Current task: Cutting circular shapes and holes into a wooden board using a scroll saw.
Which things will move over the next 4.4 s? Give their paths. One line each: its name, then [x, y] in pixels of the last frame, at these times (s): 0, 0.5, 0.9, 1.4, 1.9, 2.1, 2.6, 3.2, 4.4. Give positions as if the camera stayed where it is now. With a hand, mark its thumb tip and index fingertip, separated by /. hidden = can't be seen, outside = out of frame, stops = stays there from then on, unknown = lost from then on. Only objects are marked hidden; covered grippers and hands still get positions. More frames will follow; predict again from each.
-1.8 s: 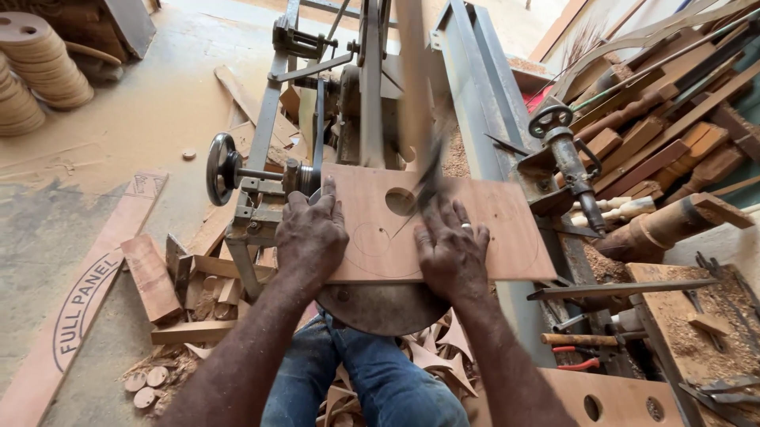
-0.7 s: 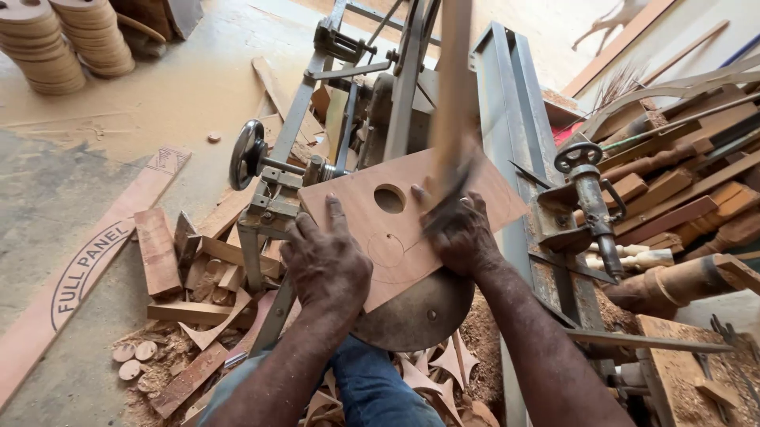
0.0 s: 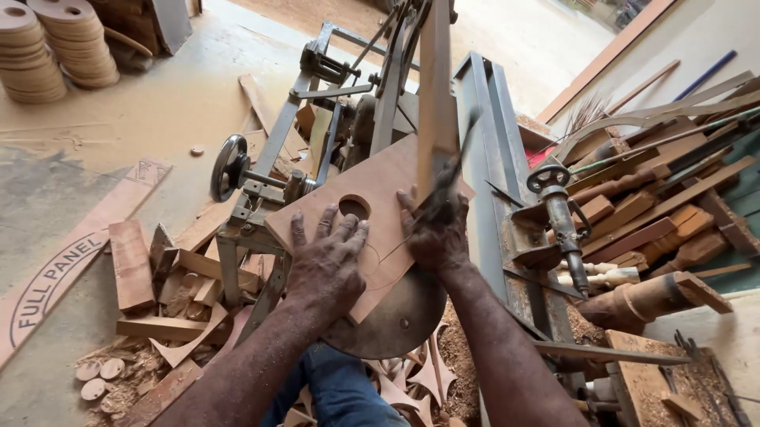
plywood board with round holes: [378, 219] [360, 213] [348, 210] [359, 213] [338, 210] [332, 209] [313, 205] [281, 210] [236, 227]
left hand: [347, 260]/[361, 218] [354, 269]/[355, 220] [355, 274]/[344, 223] [324, 331]/[348, 237] [337, 335]/[340, 237] [331, 333]/[338, 243] [345, 331]/[332, 242] [358, 331]/[320, 251] [383, 309]/[306, 256]
right hand: [405, 211]/[401, 192] [399, 237]/[402, 185] [411, 272]/[406, 267] [394, 283]/[411, 261] [400, 272]/[404, 256] [398, 270]/[402, 252] [399, 256]/[402, 240] [398, 244]/[408, 225] [397, 220]/[404, 211]

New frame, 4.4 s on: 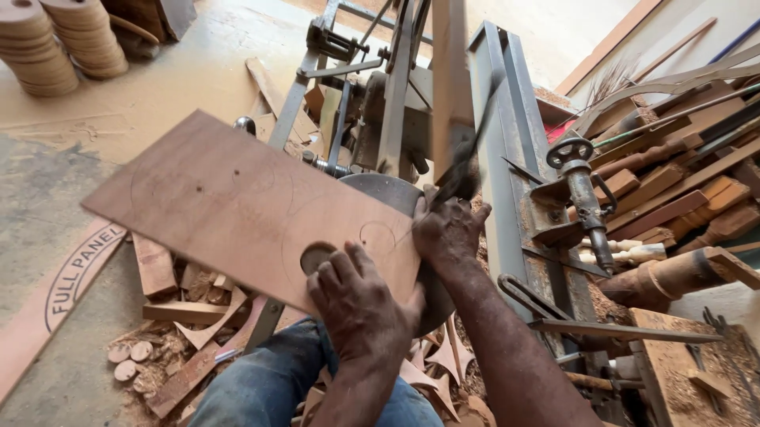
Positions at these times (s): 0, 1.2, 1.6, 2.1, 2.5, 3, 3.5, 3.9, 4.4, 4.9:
plywood board with round holes: [267, 216] [249, 275] [259, 299] [274, 327] [280, 333] [314, 337] [342, 338] [364, 335] [395, 331] [409, 321]
left hand: [417, 287]/[338, 240] [393, 218]/[378, 195] [386, 216]/[386, 198] [378, 217]/[384, 211] [372, 213]/[377, 209] [360, 209]/[364, 204] [354, 213]/[353, 205] [347, 217]/[346, 207] [343, 227]/[334, 219] [342, 227]/[329, 215]
right hand: [422, 200]/[428, 190] [425, 273]/[440, 251] [422, 265]/[432, 242] [431, 261]/[439, 242] [427, 246]/[434, 228] [423, 230]/[426, 208] [418, 214]/[413, 199] [416, 210]/[407, 199] [400, 191]/[395, 175] [400, 183]/[392, 166]

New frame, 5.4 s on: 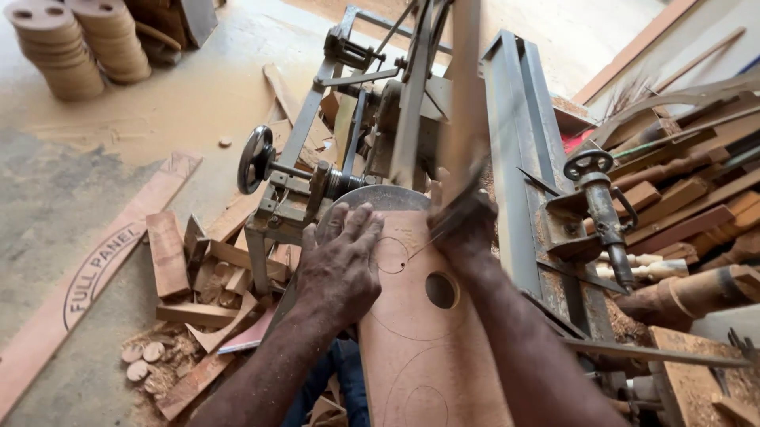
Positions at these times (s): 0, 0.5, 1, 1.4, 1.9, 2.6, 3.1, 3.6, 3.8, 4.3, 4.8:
plywood board with round holes: [425, 338] [432, 351] [454, 336] [460, 321] [466, 311] [463, 284] [459, 269] [453, 258] [449, 259] [464, 257] [444, 250]
left hand: [365, 254]/[372, 215] [369, 253]/[373, 217] [369, 261]/[368, 225] [367, 264]/[366, 226] [366, 263]/[362, 228] [370, 270]/[361, 234] [371, 272]/[361, 237] [372, 272]/[361, 240] [373, 275]/[362, 241] [384, 277]/[365, 239] [386, 272]/[387, 240]
right hand: [428, 207]/[434, 191] [466, 257]/[477, 256] [466, 237]/[474, 240] [459, 228]/[469, 236] [457, 223]/[461, 232] [445, 205]/[450, 218] [436, 213]/[449, 207] [418, 184]/[425, 192] [416, 183]/[422, 191] [515, 238]/[542, 238] [541, 325]/[535, 313]

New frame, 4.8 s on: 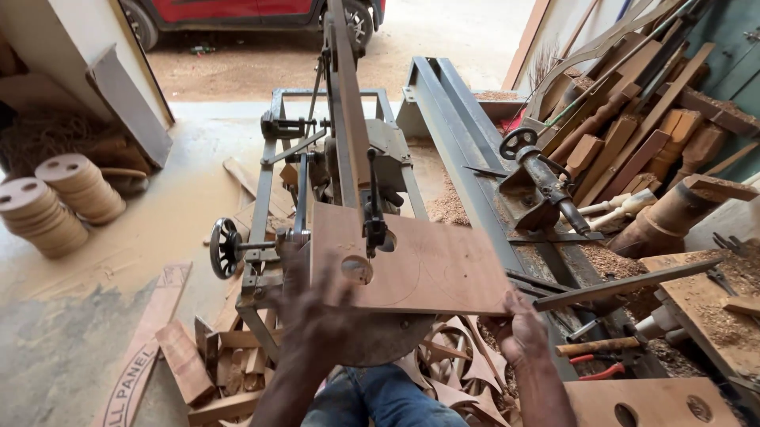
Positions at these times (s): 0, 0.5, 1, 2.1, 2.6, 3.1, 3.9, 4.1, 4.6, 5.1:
plywood board with round holes: [406, 263] [401, 273] [428, 269] [430, 275] [416, 274] [433, 264] [475, 265] [482, 273] [374, 352] [357, 364]
left hand: [341, 302]/[335, 276] [346, 335]/[330, 305] [354, 321]/[337, 289] [383, 272]/[387, 272] [368, 270]/[367, 267] [355, 279]/[348, 259] [374, 290]/[381, 280] [378, 289]/[384, 283] [304, 296]/[302, 288] [379, 298]/[354, 250]
right hand: [511, 294]/[506, 286] [508, 293]/[503, 286] [546, 232]/[537, 247] [374, 182]/[378, 187] [456, 288]/[445, 300] [475, 274]/[462, 270] [468, 358]/[455, 338] [473, 331]/[461, 312] [439, 321]/[427, 291] [403, 109]/[419, 120]

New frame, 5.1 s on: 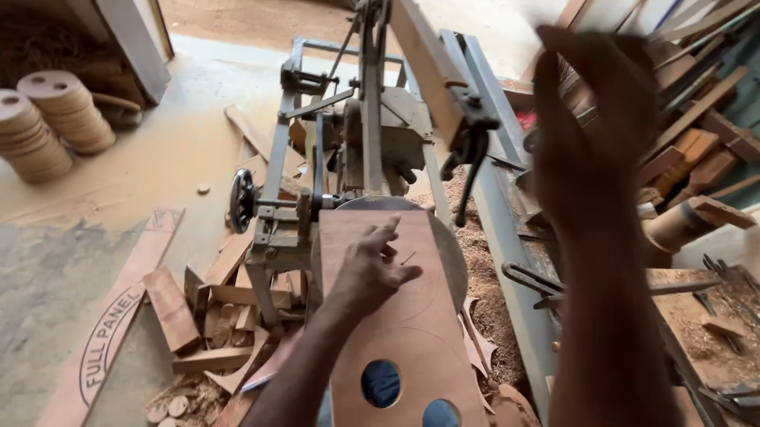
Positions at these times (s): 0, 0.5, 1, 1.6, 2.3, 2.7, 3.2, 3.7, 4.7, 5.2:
plywood board with round holes: [394, 326] [392, 333] [392, 333] [387, 315] [329, 252] [364, 231] [350, 236] [332, 243] [314, 280] [301, 287]
left hand: [413, 268]/[393, 217] [407, 256]/[405, 250] [404, 259]/[397, 263] [485, 385]/[394, 308] [379, 301]/[315, 259] [365, 231]/[349, 203] [358, 237]/[338, 208] [346, 318]/[332, 224] [362, 338]/[315, 252] [376, 323]/[306, 258]
right hand: [519, 84]/[520, 99] [354, 200]/[372, 176] [430, 307]/[442, 264] [435, 144]/[429, 154] [434, 250]/[435, 259] [432, 264]/[451, 245] [435, 251]/[450, 232] [433, 245]/[444, 223] [416, 231]/[423, 226] [409, 211]/[418, 216]

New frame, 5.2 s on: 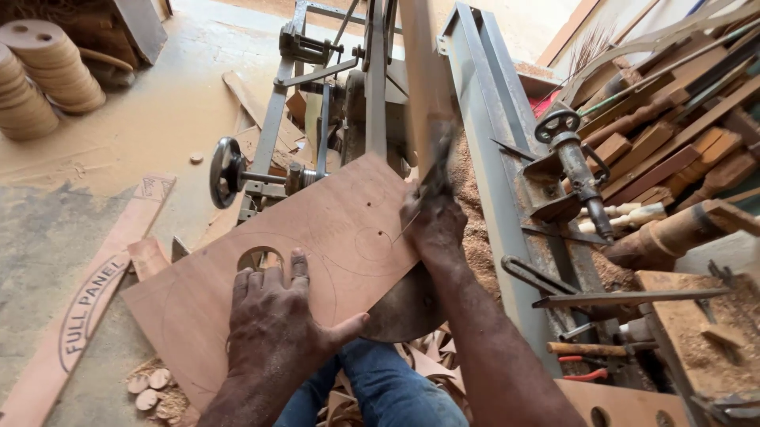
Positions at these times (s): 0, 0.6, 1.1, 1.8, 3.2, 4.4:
plywood board with round holes: [291, 279] [296, 284] [338, 290] [350, 303] [367, 316] [391, 296]
left hand: [368, 323]/[297, 249] [381, 309]/[297, 259] [350, 188]/[358, 185] [404, 204]/[406, 190] [362, 195]/[353, 185] [318, 204]/[315, 198]
right hand: [413, 202]/[422, 207] [398, 172]/[407, 168] [401, 177]/[406, 182] [384, 346]/[401, 315] [441, 308]/[456, 289] [455, 244]/[451, 228]

